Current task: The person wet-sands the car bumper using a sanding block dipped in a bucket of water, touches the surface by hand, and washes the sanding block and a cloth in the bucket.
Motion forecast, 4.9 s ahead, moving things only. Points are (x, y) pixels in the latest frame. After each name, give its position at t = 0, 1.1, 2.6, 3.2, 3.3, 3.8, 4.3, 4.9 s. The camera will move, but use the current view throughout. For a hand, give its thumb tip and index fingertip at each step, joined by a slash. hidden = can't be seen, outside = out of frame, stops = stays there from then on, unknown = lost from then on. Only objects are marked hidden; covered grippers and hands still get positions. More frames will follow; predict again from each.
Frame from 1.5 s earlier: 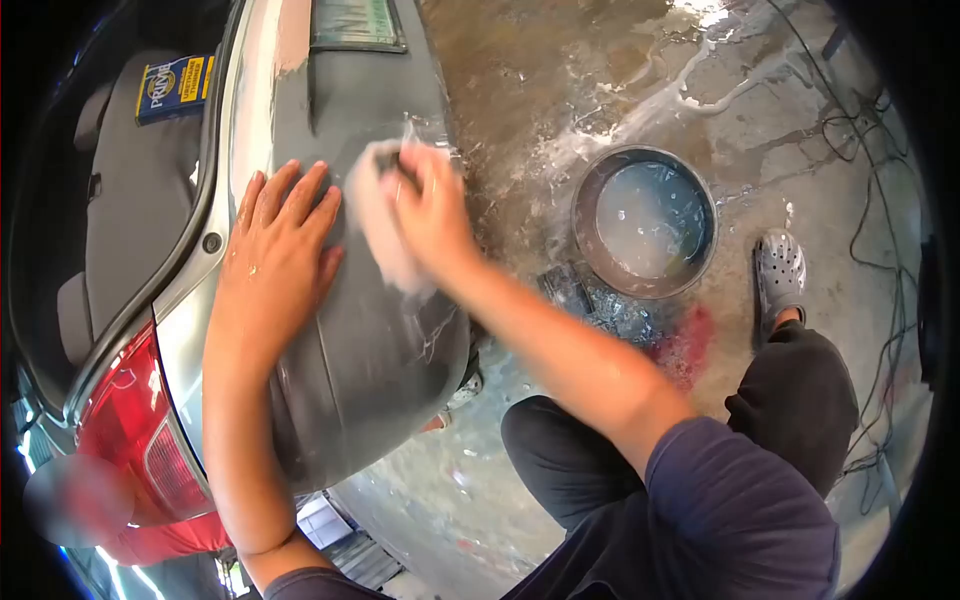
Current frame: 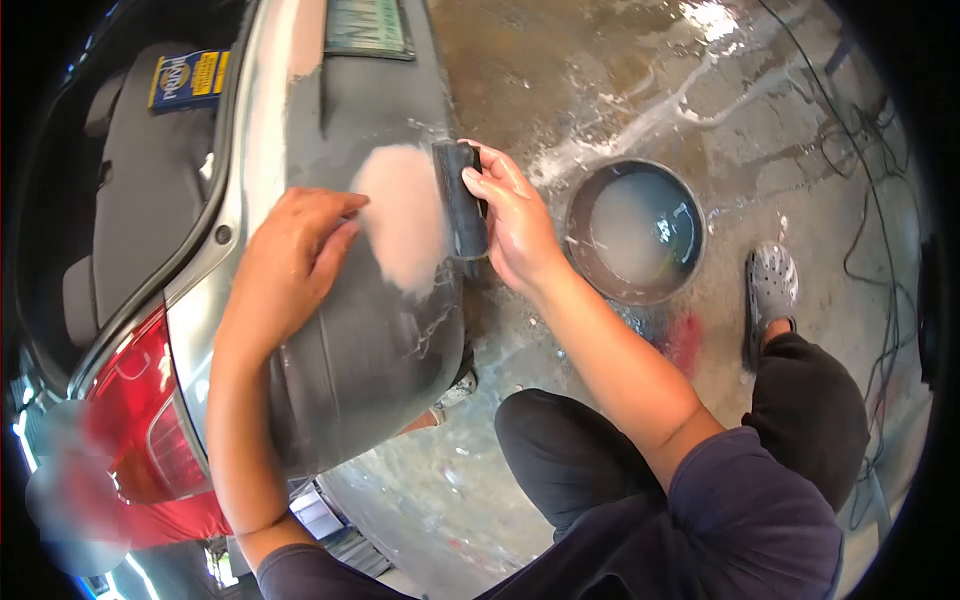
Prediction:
dark sanding block: (462, 201) (529, 136) (447, 172) (445, 254) (441, 222) (444, 177) (445, 216) (450, 204)
left hand: (348, 233)/(357, 198) (521, 147)/(516, 133) (348, 250)/(359, 197) stops
right hand: (467, 172)/(457, 145) (532, 127)/(534, 116) (438, 158)/(456, 162) (437, 247)/(452, 235) (437, 209)/(453, 204) (442, 172)/(459, 169) (439, 217)/(456, 211) (444, 204)/(464, 206)

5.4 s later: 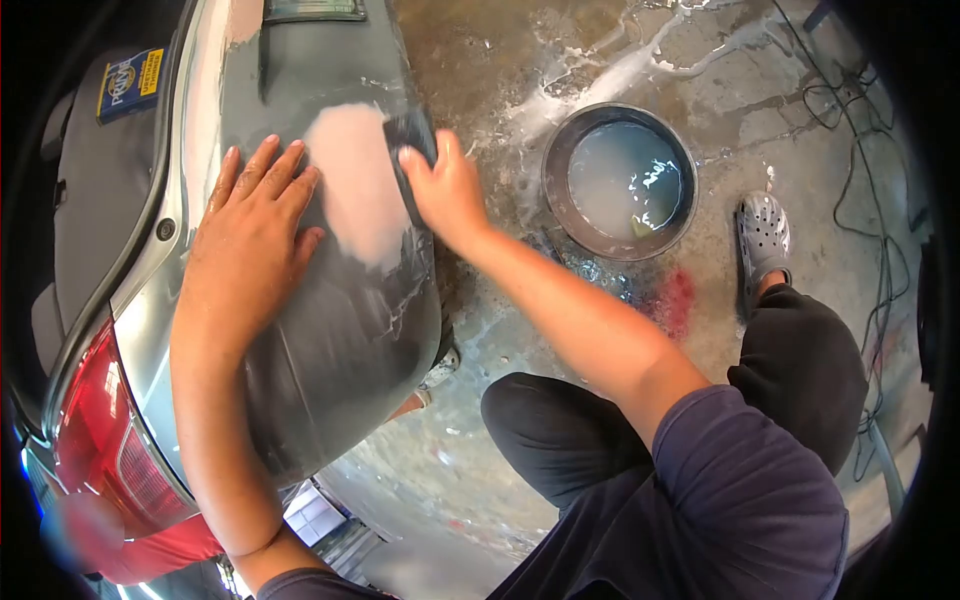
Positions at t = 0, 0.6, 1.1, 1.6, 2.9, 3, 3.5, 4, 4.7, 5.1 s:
dark sanding block: (414, 162) (418, 224) (415, 182) (579, 181) (398, 114) (401, 125) (411, 197) (404, 155) (399, 163) (398, 153)
right hand: (406, 154)/(428, 151) (410, 212)/(428, 201) (408, 177)/(429, 164) (594, 161)/(589, 167) (391, 100)/(416, 99) (388, 114)/(414, 110) (401, 185)/(425, 175) (393, 144)/(415, 140) stops

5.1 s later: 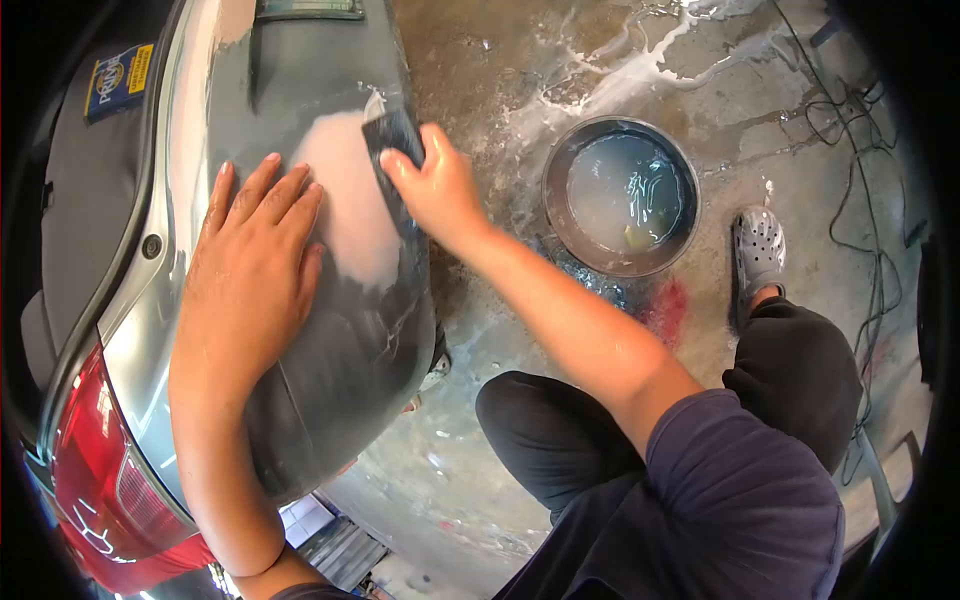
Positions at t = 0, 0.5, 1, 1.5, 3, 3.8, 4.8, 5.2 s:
dark sanding block: (396, 165) (402, 138) (405, 162) (409, 213) (407, 183) (391, 117) (526, 92) (570, 36)
right hand: (386, 156)/(410, 152) (393, 125)/(419, 126) (395, 159)/(421, 153) (397, 204)/(419, 198) (397, 179)/(420, 173) (385, 111)/(406, 111) (528, 58)/(540, 79) (582, 1)/(582, 19)

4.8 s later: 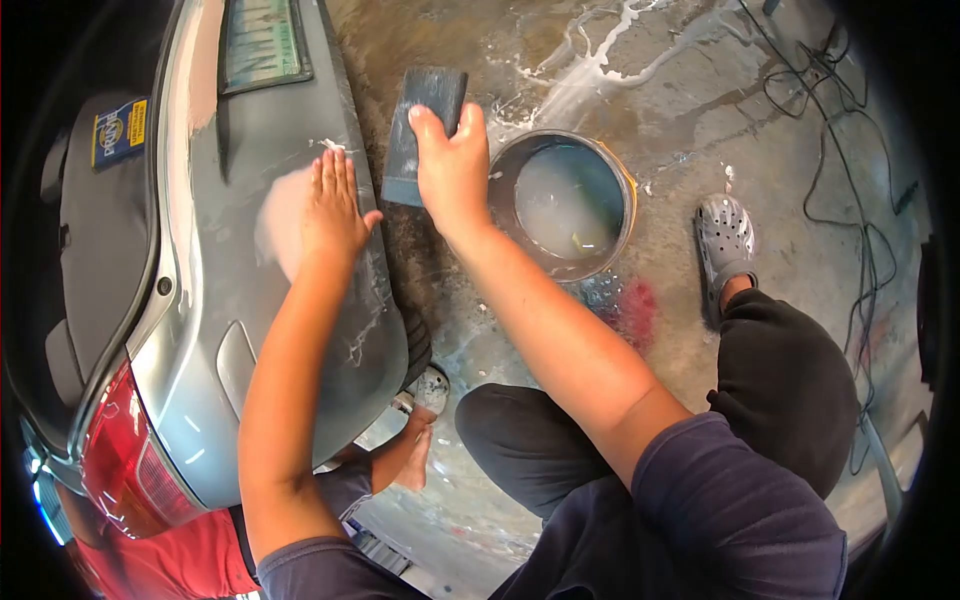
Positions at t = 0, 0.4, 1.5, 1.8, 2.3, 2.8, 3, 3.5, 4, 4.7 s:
dark sanding block: (422, 138) (439, 84) (353, 268) (354, 245) (366, 292) (365, 249) (355, 202) (368, 270) (368, 270) (365, 254)
left hand: (376, 214)/(347, 159) (407, 325)/(392, 268) (285, 342)/(293, 317) (278, 315)/(285, 290) (282, 317)/(287, 283) stops
right hand: (415, 110)/(436, 122) (439, 51)/(453, 63) (341, 252)/(361, 245) (343, 239)/(361, 229) (354, 285)/(372, 272) (354, 242)/(375, 231) (349, 203)/(371, 192) (359, 266)/(380, 253) (357, 264)/(378, 252) (356, 253)/(376, 242)

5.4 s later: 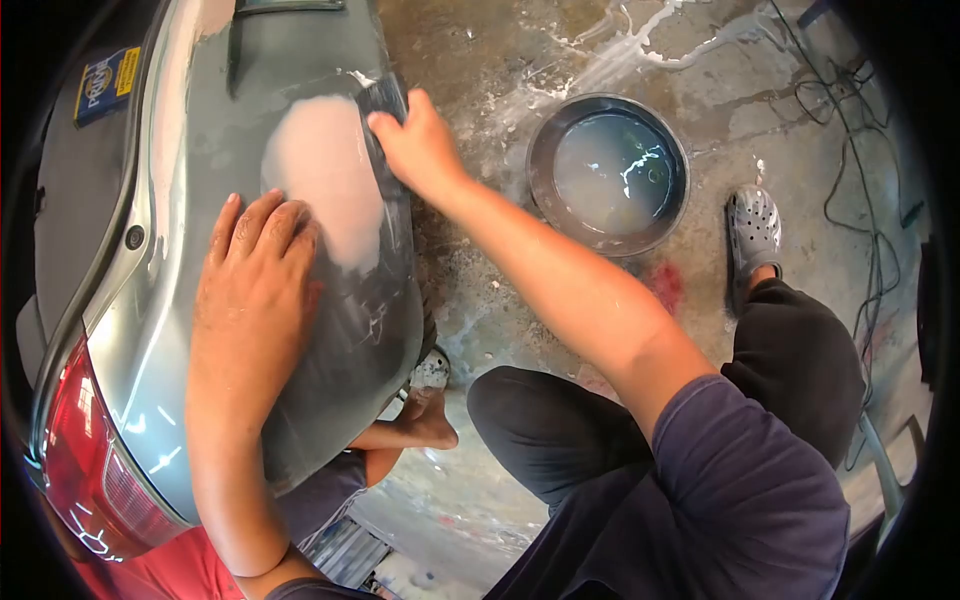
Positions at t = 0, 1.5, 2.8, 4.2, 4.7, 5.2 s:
dark sanding block: (386, 124) (384, 290) (359, 283) (366, 145) (372, 118) (473, 69)
left hand: (299, 283)/(309, 224) (292, 286)/(292, 261) (272, 281)/(273, 259) (290, 275)/(295, 239) (286, 258)/(282, 184) (351, 180)/(310, 106)
right hand: (376, 115)/(403, 115) (365, 285)/(392, 260) (350, 279)/(370, 257) (355, 139)/(382, 131) (362, 104)/(389, 98) (462, 51)/(490, 56)

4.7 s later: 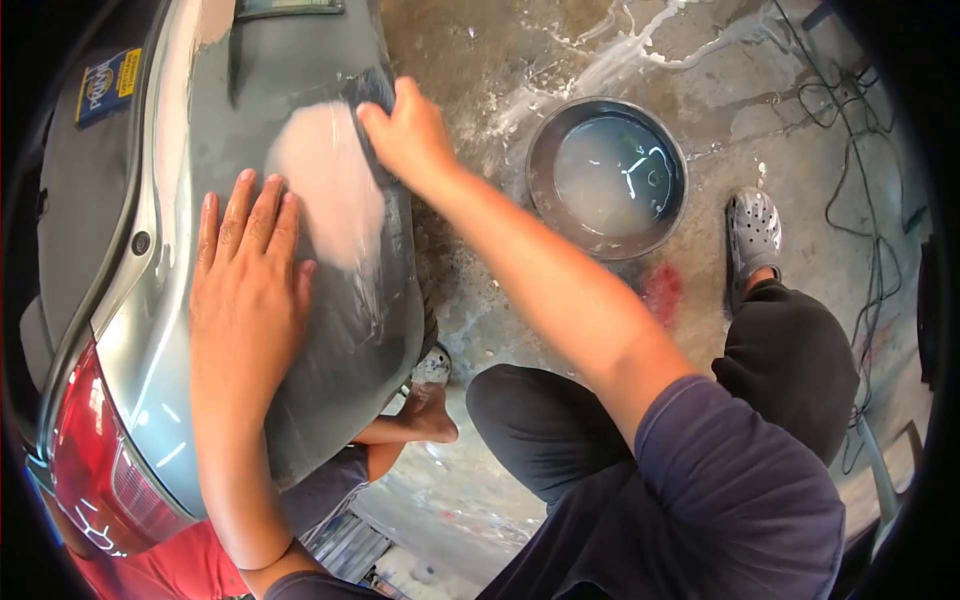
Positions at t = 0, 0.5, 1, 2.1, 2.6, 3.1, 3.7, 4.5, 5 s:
dark sanding block: (374, 123) (474, 74) (530, 64) (534, 60) (528, 61) stops
left hand: (291, 264)/(285, 193) (353, 185)/(312, 113) (407, 194)/(373, 125) (636, 202)/(624, 195) (339, 298)/(333, 212) (406, 216)/(399, 150) (351, 290)/(347, 199) (356, 269)/(343, 176) (347, 304)/(330, 210)
right hand: (363, 110)/(390, 102) (462, 56)/(490, 60) (520, 50)/(546, 51) (529, 49)/(551, 52) (522, 49)/(545, 52) stops

